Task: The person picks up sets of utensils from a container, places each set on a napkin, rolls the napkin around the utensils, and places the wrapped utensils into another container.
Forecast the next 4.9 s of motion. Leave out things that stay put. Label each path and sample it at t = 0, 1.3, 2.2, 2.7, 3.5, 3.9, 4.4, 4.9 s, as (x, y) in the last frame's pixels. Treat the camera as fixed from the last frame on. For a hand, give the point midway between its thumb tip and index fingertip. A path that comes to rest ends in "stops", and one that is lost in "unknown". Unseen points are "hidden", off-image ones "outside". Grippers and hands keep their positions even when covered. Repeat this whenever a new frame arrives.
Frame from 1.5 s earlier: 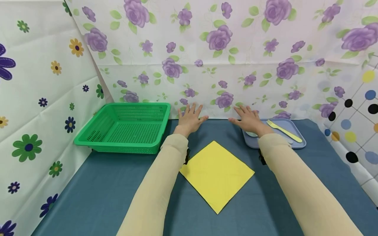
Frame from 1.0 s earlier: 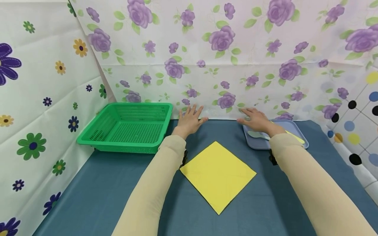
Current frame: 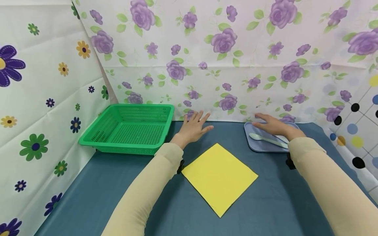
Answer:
right hand: (249, 119) (262, 122) (269, 123) (272, 126) (276, 130) (274, 131) stops

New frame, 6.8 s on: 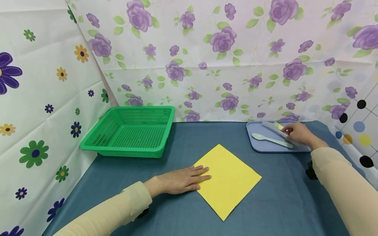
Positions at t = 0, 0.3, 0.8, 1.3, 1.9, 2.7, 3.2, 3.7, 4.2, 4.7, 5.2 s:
pale gray plastic knife: (281, 133) (281, 133) (282, 130) (280, 128) (278, 128) (273, 128) (267, 131) (261, 133) (254, 136) (247, 138) (241, 141)
right hand: (280, 134) (280, 133) (280, 131) (279, 130) (274, 128) (268, 129) (262, 131) (256, 133) (250, 136) (243, 138) (238, 141)

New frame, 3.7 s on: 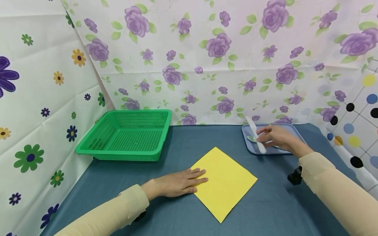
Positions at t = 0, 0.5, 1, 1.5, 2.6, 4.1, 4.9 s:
pale gray plastic knife: (256, 135) (249, 138) (243, 141) (237, 143) (220, 151) (211, 161) (212, 161)
right hand: (252, 135) (245, 138) (239, 141) (234, 143) (217, 152) (209, 160) (209, 161)

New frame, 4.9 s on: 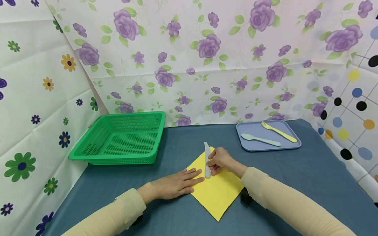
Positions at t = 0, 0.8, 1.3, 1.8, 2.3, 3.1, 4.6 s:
right hand: (205, 161) (210, 154) (217, 150) (228, 144) (232, 142) (243, 137) (260, 128)

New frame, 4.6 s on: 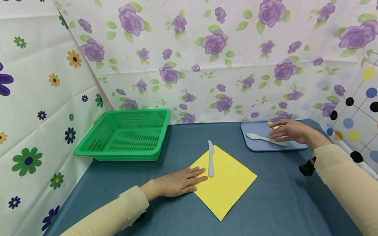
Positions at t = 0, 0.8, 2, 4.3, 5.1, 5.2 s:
right hand: (266, 128) (274, 126) (284, 125) (280, 132) (279, 127) (279, 126)

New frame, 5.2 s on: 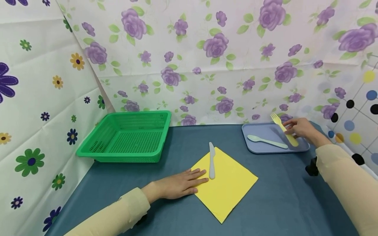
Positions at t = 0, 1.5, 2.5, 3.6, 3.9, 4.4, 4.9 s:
yellow plastic fork: (285, 130) (266, 131) (256, 137) (242, 142) (240, 143) (234, 147) (231, 150)
right hand: (280, 128) (261, 129) (250, 134) (238, 139) (235, 140) (230, 145) (227, 147)

